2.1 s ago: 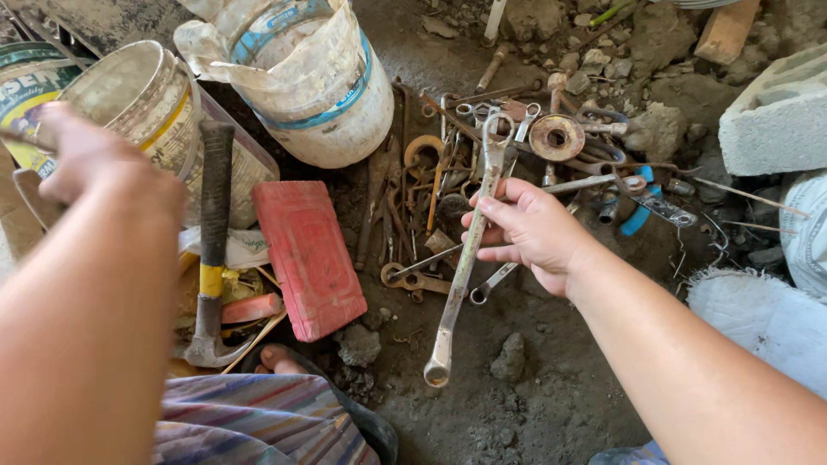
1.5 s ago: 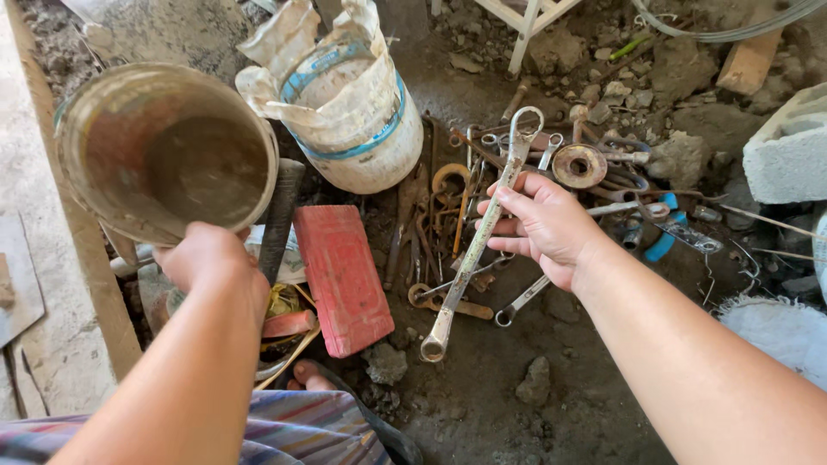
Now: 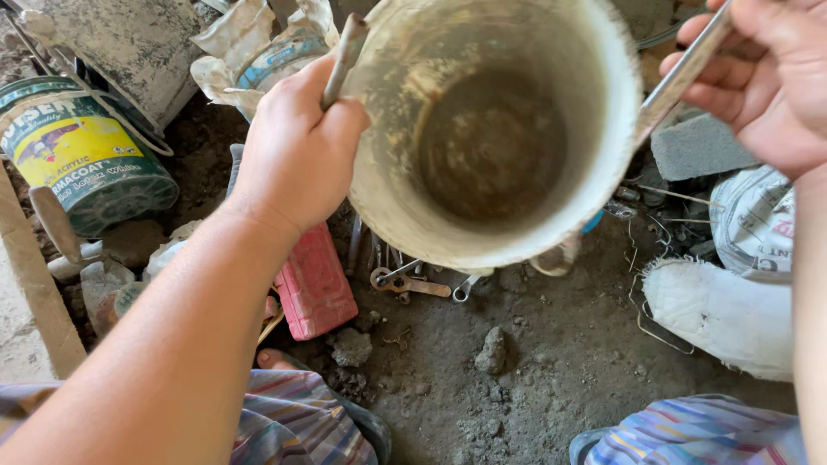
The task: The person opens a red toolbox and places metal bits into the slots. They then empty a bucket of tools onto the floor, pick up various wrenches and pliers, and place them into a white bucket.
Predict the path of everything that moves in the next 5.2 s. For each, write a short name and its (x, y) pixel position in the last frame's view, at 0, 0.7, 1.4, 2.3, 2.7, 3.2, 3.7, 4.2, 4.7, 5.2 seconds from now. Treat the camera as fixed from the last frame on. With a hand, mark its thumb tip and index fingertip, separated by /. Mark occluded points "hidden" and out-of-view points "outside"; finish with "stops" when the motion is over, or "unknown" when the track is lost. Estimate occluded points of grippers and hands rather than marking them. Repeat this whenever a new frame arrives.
white paint bucket with red label: (491, 136) (468, 358) (444, 380) (447, 384) (452, 340) (475, 364) (475, 364) (474, 363) (476, 367) (470, 363)
large silver double ring wrench: (672, 90) (557, 199) (435, 304) (424, 307) (457, 273) stops
short metal rod: (342, 62) (434, 277) (413, 287) (399, 252) (443, 242) (458, 317) (448, 326) hidden hidden hidden
long hinged socket wrench with dark flat end: (530, 196) (530, 196) (530, 196) (530, 196) (530, 196) (530, 196) (530, 196) (530, 196) (546, 198) (560, 155)
left hand: (354, 104)/(361, 81) (424, 297)/(432, 279) (426, 315)/(401, 303) (407, 236)/(410, 243) (445, 220)/(452, 226) (457, 292)/(446, 284) (453, 282)/(437, 272) (404, 304)/(410, 314) (409, 299)/(408, 300) (404, 295)/(402, 297)
right hand: (755, 2)/(725, 26) (570, 132)/(563, 136) (452, 306)/(455, 287) (442, 320)/(438, 293) (502, 282)/(486, 263) (529, 294)/(502, 290) (528, 302)/(500, 288) (526, 285)/(515, 280) (620, 225)/(643, 223) (672, 133)/(674, 147)

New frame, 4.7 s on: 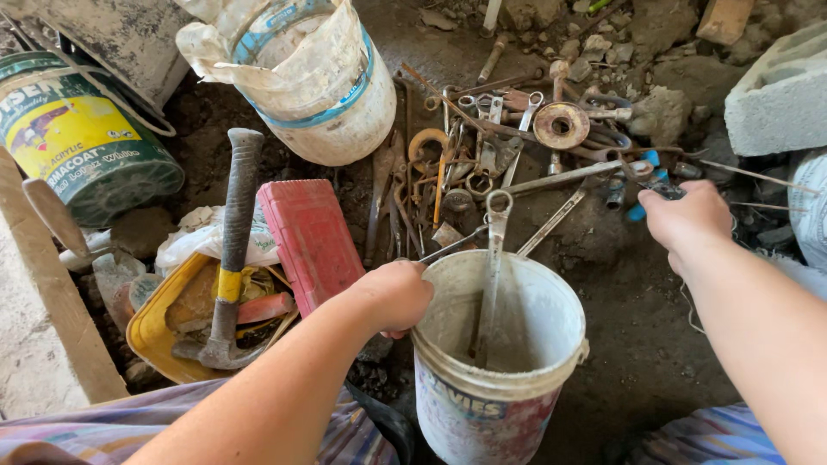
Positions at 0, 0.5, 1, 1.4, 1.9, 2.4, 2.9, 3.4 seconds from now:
white paint bucket with red label: (495, 359) (488, 353) (486, 351) (487, 358) (487, 359) (472, 364) (465, 361) (481, 340)
long hinged socket wrench with dark flat end: (575, 174) (598, 127) (640, 78) (526, 242) (496, 272) (500, 237) stops
left hand: (422, 289)/(420, 287) (416, 283)/(414, 283) (421, 281)/(415, 281) (425, 283)/(419, 274) (431, 280)/(419, 265) (413, 296)/(418, 271) (422, 290)/(437, 267) (446, 267)/(432, 252)
right hand: (653, 196)/(680, 194) (730, 90)/(730, 107) outside/(795, 24) (591, 120)/(593, 143) (533, 201)/(533, 209) (510, 272)/(505, 273) (513, 296)/(517, 286) (518, 263)/(517, 256)

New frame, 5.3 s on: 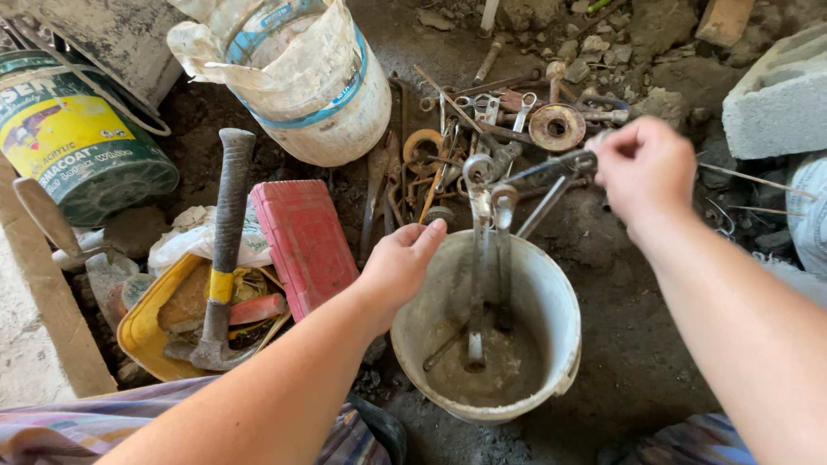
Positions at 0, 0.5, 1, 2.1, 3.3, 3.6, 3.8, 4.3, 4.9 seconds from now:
slim silver offset ring wrench: (549, 200) (557, 173) (571, 131) (491, 256) stops
blue-handled pliers: (642, 211) (642, 211) (642, 211) (642, 211) (612, 157) (642, 141) (628, 159) (640, 165) (549, 245)
left hand: (441, 223)/(439, 234) (437, 221)/(432, 230) (436, 221)/(426, 229) (435, 221)/(434, 231) (432, 218)/(428, 228) (429, 218)/(425, 226) (429, 218)/(425, 226) (428, 218)/(424, 224) (423, 202)/(421, 193)

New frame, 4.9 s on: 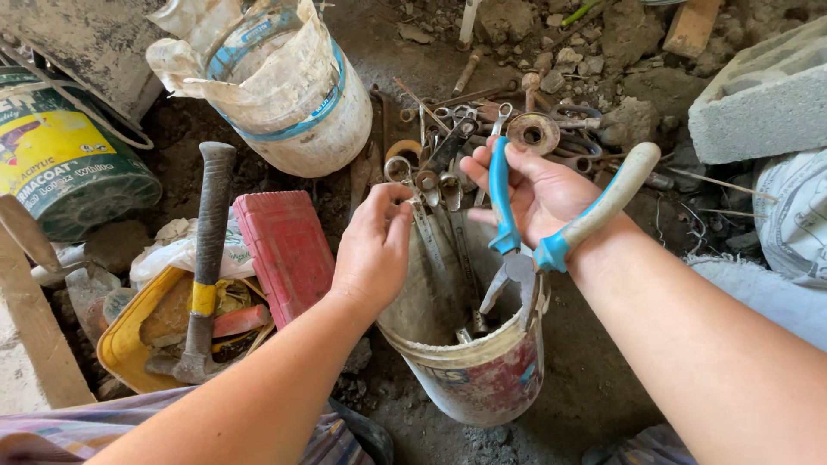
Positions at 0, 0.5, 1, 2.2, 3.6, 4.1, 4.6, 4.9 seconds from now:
white paint bucket with red label: (468, 323) (482, 337) (482, 329) (476, 310) (498, 311) (495, 323) (482, 328) (422, 253)
blue-handled pliers: (532, 245) (498, 259) (453, 233) (482, 252) (489, 262) stops
long rusty metal tool: (358, 194) (358, 194) (358, 194) (358, 194) (358, 194) (380, 171) (372, 187) (344, 119)
left hand: (410, 207)/(408, 198) (469, 208)/(464, 218) (432, 203)/(432, 209) (394, 234)/(405, 199) (417, 205)/(397, 179) (394, 207)/(371, 183) (383, 163)/(378, 147) (335, 50)/(327, 57)
right hand: (509, 142)/(488, 144) (490, 175)/(463, 173) (593, 120)/(465, 151) (496, 226)/(498, 209) (571, 257)/(549, 243) (552, 260)/(528, 241) (537, 256)/(516, 246) (517, 221)/(508, 220)

